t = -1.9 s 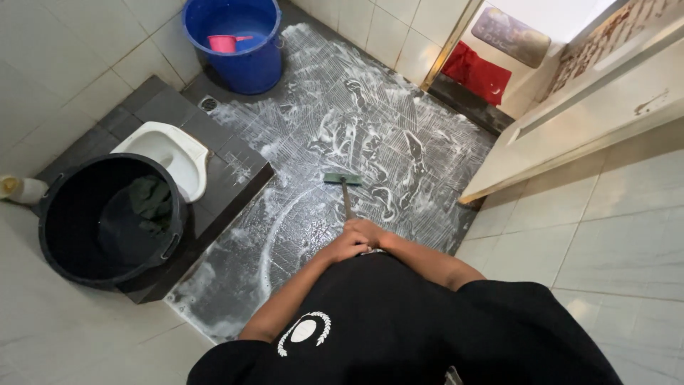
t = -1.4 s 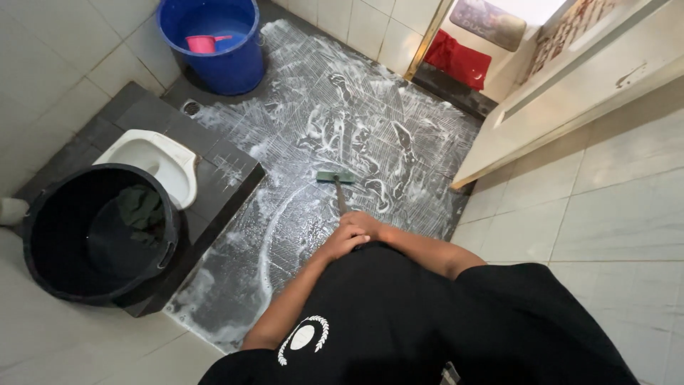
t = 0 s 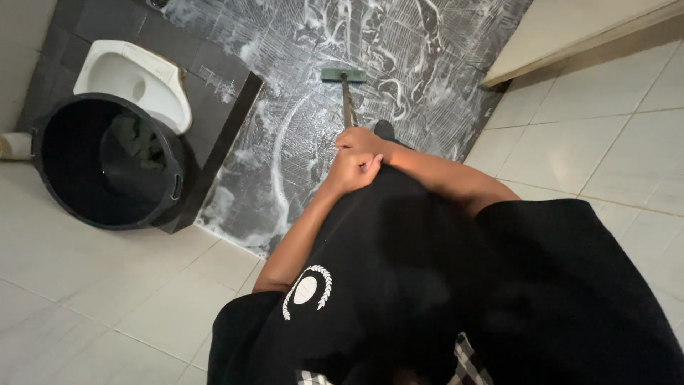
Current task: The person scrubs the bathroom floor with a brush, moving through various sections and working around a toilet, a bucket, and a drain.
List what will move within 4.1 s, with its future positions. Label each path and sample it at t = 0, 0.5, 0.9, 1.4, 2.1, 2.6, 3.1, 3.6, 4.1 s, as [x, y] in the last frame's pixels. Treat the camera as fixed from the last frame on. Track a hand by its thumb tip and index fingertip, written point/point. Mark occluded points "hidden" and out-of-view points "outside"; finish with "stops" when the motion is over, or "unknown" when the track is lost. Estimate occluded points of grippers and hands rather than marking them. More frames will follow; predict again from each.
long-handled green scrub brush: [346, 93] [362, 47] [376, 7] outside outside outside outside outside outside
left hand: [380, 159]/[364, 171] [391, 117]/[375, 132] [424, 85]/[406, 96] [425, 30]/[405, 32] outside outside outside/[485, 7] outside/[481, 11] outside
right hand: [342, 155]/[347, 150] [349, 127]/[357, 123] [372, 90]/[378, 85] [370, 27]/[386, 25] outside outside [429, 22]/[447, 22] [424, 31]/[443, 27] [418, 12]/[433, 6]

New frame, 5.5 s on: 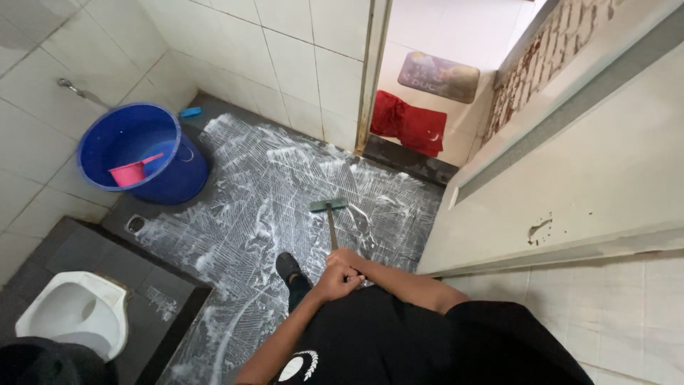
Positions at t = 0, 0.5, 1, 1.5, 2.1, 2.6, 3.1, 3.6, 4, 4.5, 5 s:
long-handled green scrub brush: [331, 221] [331, 216] [327, 204] [324, 220] [325, 230] [325, 234] [348, 226] [338, 242] [311, 258] [324, 261] [297, 258]
left hand: [361, 279]/[350, 286] [363, 273]/[349, 280] [355, 253]/[338, 258] [360, 269]/[348, 269] [371, 269]/[366, 277] [370, 274]/[367, 277] [380, 273]/[376, 275] [353, 308]/[343, 310] [309, 380]/[295, 373] [314, 362]/[303, 358] [317, 352]/[304, 348]
right hand: [325, 268]/[328, 262] [327, 262]/[329, 256] [325, 244]/[325, 238] [329, 255]/[324, 248] [338, 274]/[334, 265] [339, 270]/[335, 261] [348, 263]/[348, 258] [336, 277]/[340, 275] [303, 309]/[308, 309] [311, 304]/[316, 299] [301, 302]/[305, 295]

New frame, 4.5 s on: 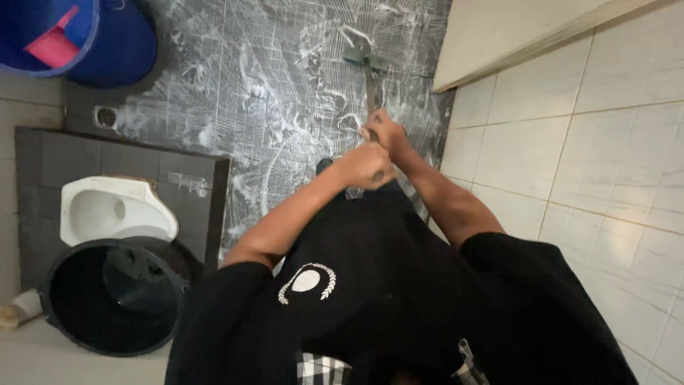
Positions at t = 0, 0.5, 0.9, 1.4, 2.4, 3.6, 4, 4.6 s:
long-handled green scrub brush: [370, 81] [338, 87] [361, 81] [364, 93] [365, 67] outside outside outside
left hand: [392, 179]/[379, 179] [394, 169]/[379, 170] [394, 177]/[382, 176] [396, 181]/[378, 178] [407, 161]/[390, 161] [400, 37]/[382, 43] outside outside/[371, 1]
right hand: [360, 135]/[364, 129] [347, 136]/[348, 129] [367, 155]/[363, 146] [366, 171]/[363, 156] [359, 137]/[368, 140] [355, 40]/[360, 37] outside [346, 0]/[362, 4]

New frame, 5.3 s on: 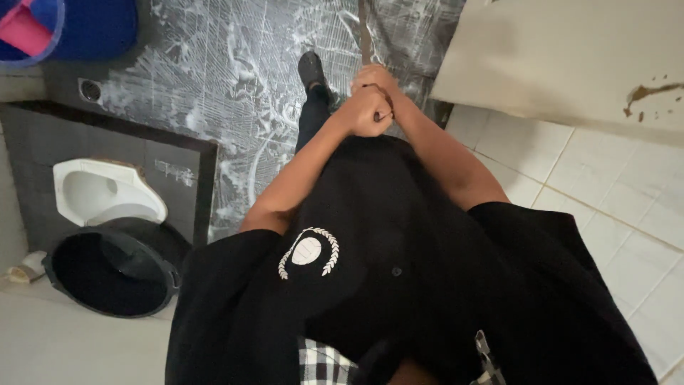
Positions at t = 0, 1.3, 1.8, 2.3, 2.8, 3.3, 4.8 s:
long-handled green scrub brush: [364, 32] [334, 64] [238, 79] [233, 81] [300, 85] [347, 83] [317, 104]
left hand: [388, 117]/[371, 116] [347, 151]/[336, 147] [274, 188]/[264, 188] [272, 186]/[255, 185] [327, 193]/[318, 192] [387, 153]/[381, 154] [376, 175]/[372, 170]
right hand: [353, 92]/[363, 92] [319, 108]/[335, 113] [254, 142]/[268, 148] [254, 144]/[269, 147] [303, 151]/[314, 152] [354, 114]/[358, 113] [335, 140]/[339, 138]

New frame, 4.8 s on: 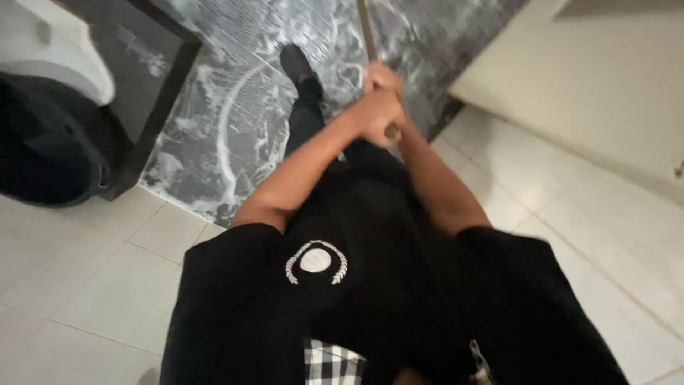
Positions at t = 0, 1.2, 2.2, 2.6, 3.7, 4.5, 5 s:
long-handled green scrub brush: [367, 32] [320, 147] [326, 144] [307, 155] [398, 118] [316, 128] [286, 128]
left hand: [395, 138]/[392, 132] [331, 260]/[325, 252] [324, 233]/[323, 226] [330, 276]/[331, 271] [374, 210]/[375, 201] [335, 241]/[332, 234] [321, 212]/[318, 209]
right hand: [366, 83]/[370, 83] [318, 189]/[323, 197] [316, 172]/[321, 176] [311, 210]/[313, 210] [376, 138]/[379, 147] [306, 161]/[309, 163] [292, 155]/[295, 157]

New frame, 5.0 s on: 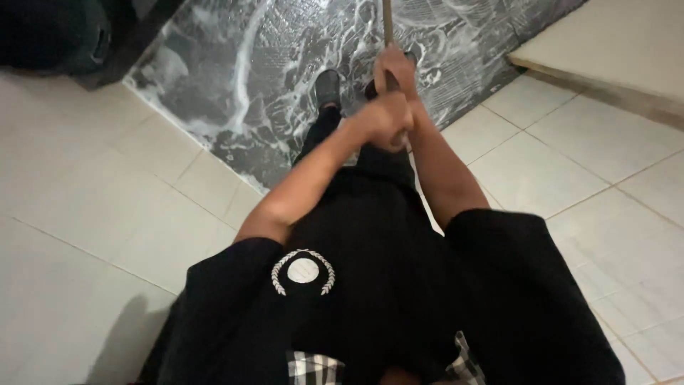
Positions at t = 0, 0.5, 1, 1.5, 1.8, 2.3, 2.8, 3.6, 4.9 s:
long-handled green scrub brush: [388, 27] [350, 55] [305, 67] [289, 80] [296, 64] [309, 61] [303, 64] [242, 88] [261, 165]
left hand: [402, 142]/[397, 138] [402, 184]/[399, 179] [381, 158]/[378, 153] [378, 155]/[359, 157] [398, 133]/[381, 138] [417, 127]/[405, 127] [411, 129]/[403, 125] [329, 152]/[321, 150] [356, 239]/[349, 235]
right hand: [377, 68]/[381, 70] [363, 119]/[374, 124] [327, 102]/[339, 106] [324, 112]/[337, 108] [336, 101]/[349, 95] [349, 101]/[358, 95] [349, 102]/[356, 95] [283, 119]/[294, 116] [325, 205]/[327, 198]

